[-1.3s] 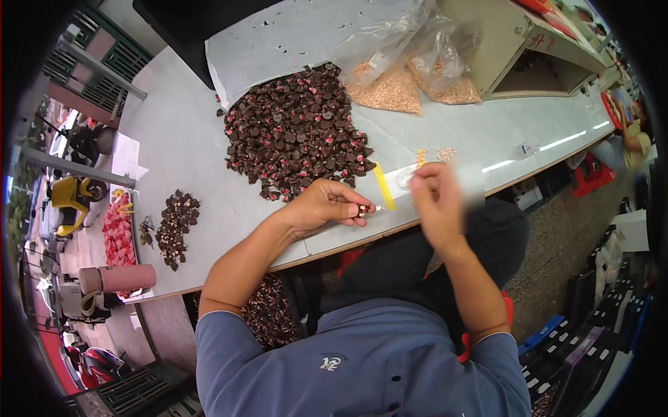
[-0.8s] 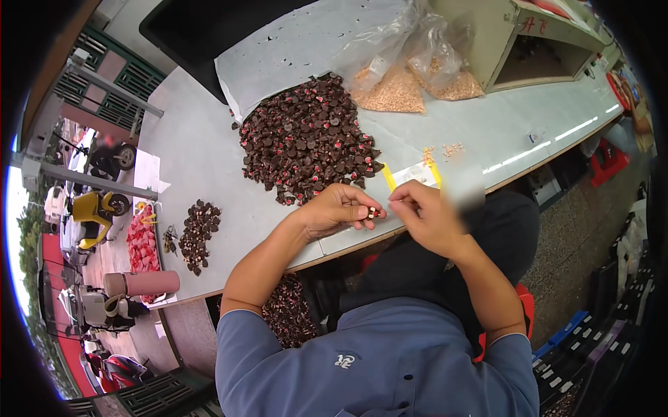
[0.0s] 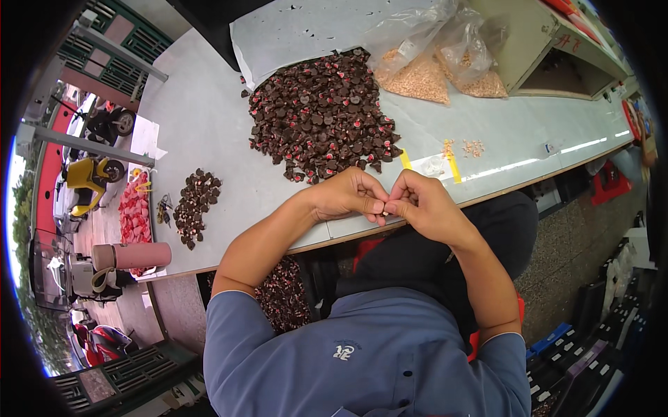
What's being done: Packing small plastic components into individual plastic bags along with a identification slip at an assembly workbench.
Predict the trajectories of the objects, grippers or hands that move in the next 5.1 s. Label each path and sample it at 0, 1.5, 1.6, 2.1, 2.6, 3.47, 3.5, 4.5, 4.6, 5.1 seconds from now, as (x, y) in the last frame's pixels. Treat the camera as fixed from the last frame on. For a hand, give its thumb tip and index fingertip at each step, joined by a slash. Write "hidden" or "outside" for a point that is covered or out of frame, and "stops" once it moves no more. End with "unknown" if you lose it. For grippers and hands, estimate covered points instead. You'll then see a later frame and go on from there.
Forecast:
small dark brown plastic housing: (383, 213) (387, 208) hidden hidden hidden hidden hidden (219, 206) stops
small dark brown plastic housing: hidden hidden hidden hidden (258, 143) (247, 161) (247, 161) (386, 199) (387, 199) hidden
left hand: (383, 207)/(387, 205) (379, 208)/(390, 202) (344, 183)/(350, 171) (226, 188)/(215, 173) (259, 153)/(254, 142) (252, 161)/(247, 155) (252, 162)/(247, 157) (387, 206)/(392, 199) (387, 203)/(393, 196) (398, 204)/(404, 206)
right hand: (389, 204)/(396, 200) (520, 162)/(527, 157) (515, 161)/(522, 156) (513, 162)/(522, 157) (510, 160)/(519, 152) (503, 158)/(510, 149) (501, 157)/(509, 148) (454, 162)/(456, 160) (456, 162)/(458, 159) (426, 188)/(430, 189)

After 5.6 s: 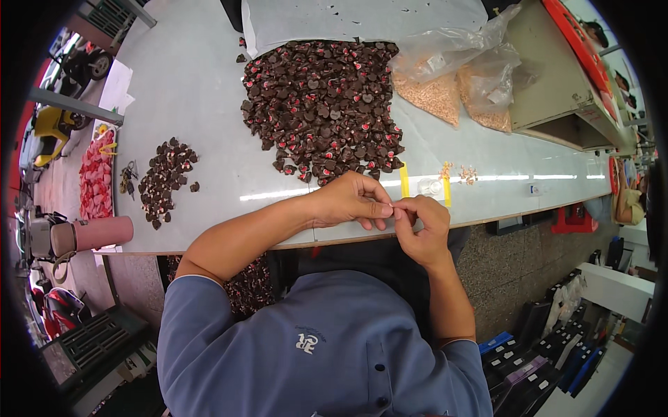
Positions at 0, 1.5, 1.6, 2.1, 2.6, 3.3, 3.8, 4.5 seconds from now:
right hand: (398, 209)/(400, 206) (448, 195)/(450, 193) (451, 192)/(453, 192) (450, 192)/(450, 192) (409, 208)/(409, 206) (399, 216)/(398, 213) (479, 188)/(481, 186) (445, 194)/(448, 195)

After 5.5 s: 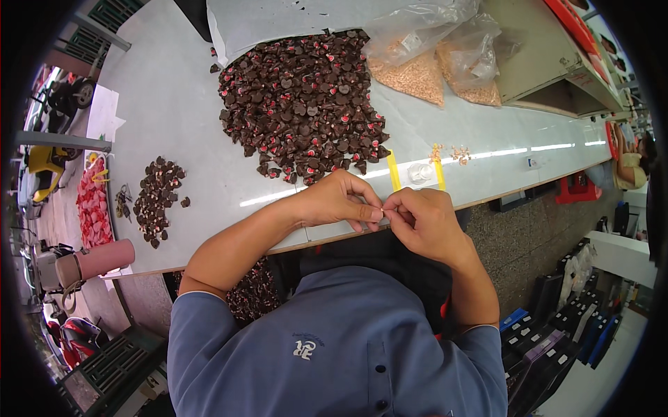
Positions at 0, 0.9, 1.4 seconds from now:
left hand: (379, 215)/(380, 214) (380, 209)/(388, 205) (380, 203)/(387, 202)
right hand: (392, 210)/(393, 207) (440, 176)/(444, 178) (427, 187)/(428, 186)

